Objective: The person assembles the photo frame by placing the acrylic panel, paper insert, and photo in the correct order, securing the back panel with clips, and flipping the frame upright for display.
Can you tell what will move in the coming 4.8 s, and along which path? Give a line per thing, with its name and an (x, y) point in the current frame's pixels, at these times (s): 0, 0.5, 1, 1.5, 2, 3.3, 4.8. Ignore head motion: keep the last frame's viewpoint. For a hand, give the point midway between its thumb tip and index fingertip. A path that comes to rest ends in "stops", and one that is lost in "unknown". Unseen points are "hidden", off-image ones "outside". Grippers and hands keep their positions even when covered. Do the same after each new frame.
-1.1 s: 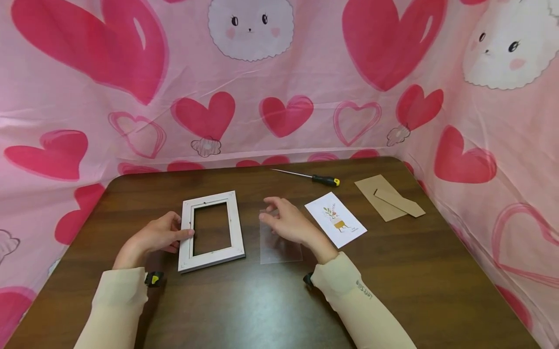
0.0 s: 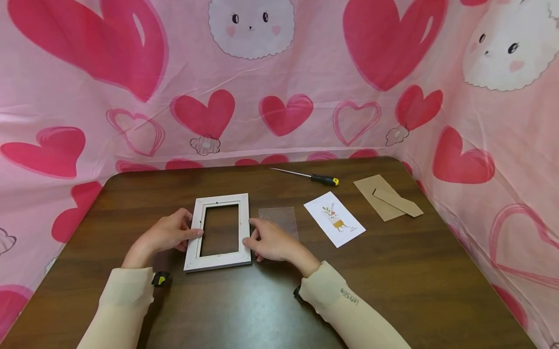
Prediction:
white picture frame: (219, 231) (225, 231) (230, 231) (237, 231) stops
clear acrylic panel: (279, 233) (279, 233) (279, 233) (283, 231) (287, 231) (289, 231) (290, 224)
left hand: (195, 230) (200, 230) (206, 229) (211, 229) stops
right hand: (244, 233) (251, 232) (257, 231) (261, 230) (263, 230) (292, 218) (292, 206)

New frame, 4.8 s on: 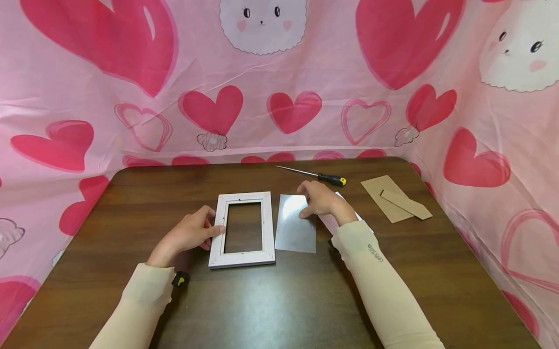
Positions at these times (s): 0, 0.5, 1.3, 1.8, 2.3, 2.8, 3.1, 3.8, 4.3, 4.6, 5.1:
clear acrylic panel: (296, 223) (297, 220) (295, 209) (267, 212) (251, 219) (244, 222) (244, 220) (244, 220) (242, 222) stops
right hand: (298, 205) (302, 199) (298, 183) (270, 186) (253, 195) (247, 196) (248, 195) (246, 193) (244, 197) stops

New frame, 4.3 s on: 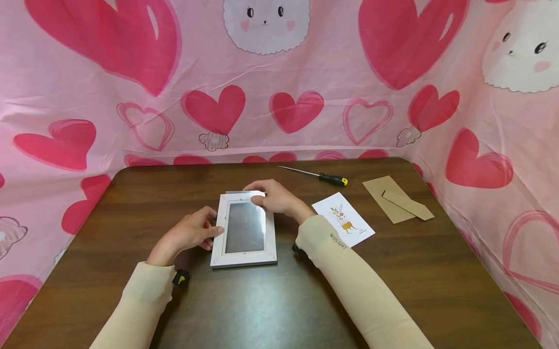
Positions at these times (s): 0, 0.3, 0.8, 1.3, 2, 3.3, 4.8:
right hand: (246, 196) (247, 198) (245, 200) (248, 203) (248, 204) (256, 201) (333, 226)

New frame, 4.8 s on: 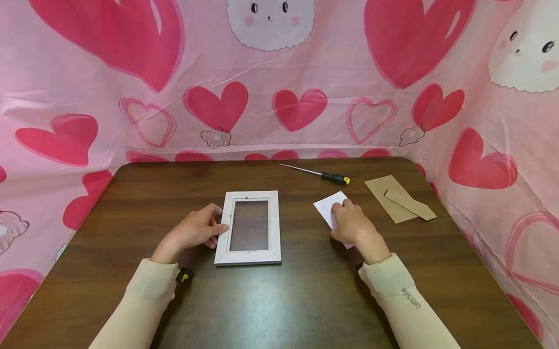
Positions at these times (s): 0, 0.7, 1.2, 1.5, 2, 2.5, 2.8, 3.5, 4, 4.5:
white illustrated photo card: (343, 217) (344, 217) (344, 217) (344, 215) (342, 213) (340, 206) (331, 199) (304, 197) (268, 204) (256, 211)
right hand: (335, 225) (335, 226) (336, 225) (335, 221) (341, 214) (349, 194) (343, 190) (320, 195) (284, 203) (269, 209)

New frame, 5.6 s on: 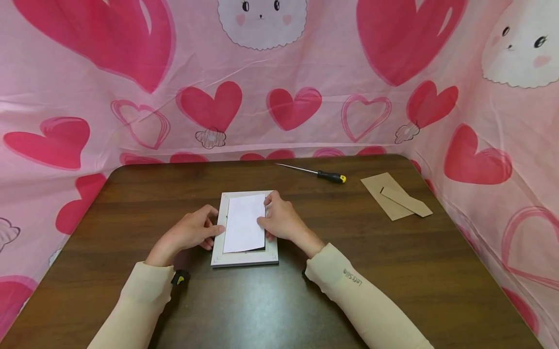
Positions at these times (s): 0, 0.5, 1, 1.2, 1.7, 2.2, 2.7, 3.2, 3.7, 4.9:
right hand: (261, 212) (259, 215) (259, 218) (259, 219) (258, 220) (256, 219) (256, 219) (278, 205) (345, 183) (395, 195)

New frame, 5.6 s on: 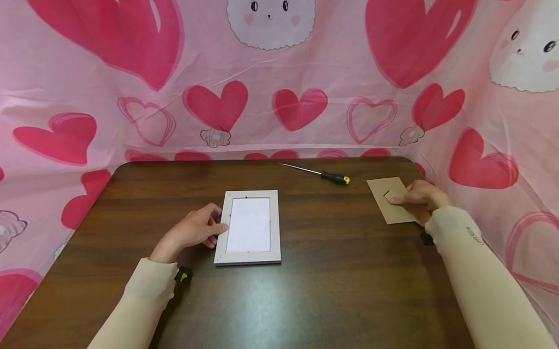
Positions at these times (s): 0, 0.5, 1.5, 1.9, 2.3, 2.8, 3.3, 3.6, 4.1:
brown backing board with stand: (393, 200) (395, 202) (383, 196) (349, 189) (305, 196) (270, 210) (255, 217) (251, 219) (248, 221)
right hand: (403, 201) (404, 203) (395, 189) (362, 182) (317, 186) (279, 200) (265, 206) (261, 208) (257, 209)

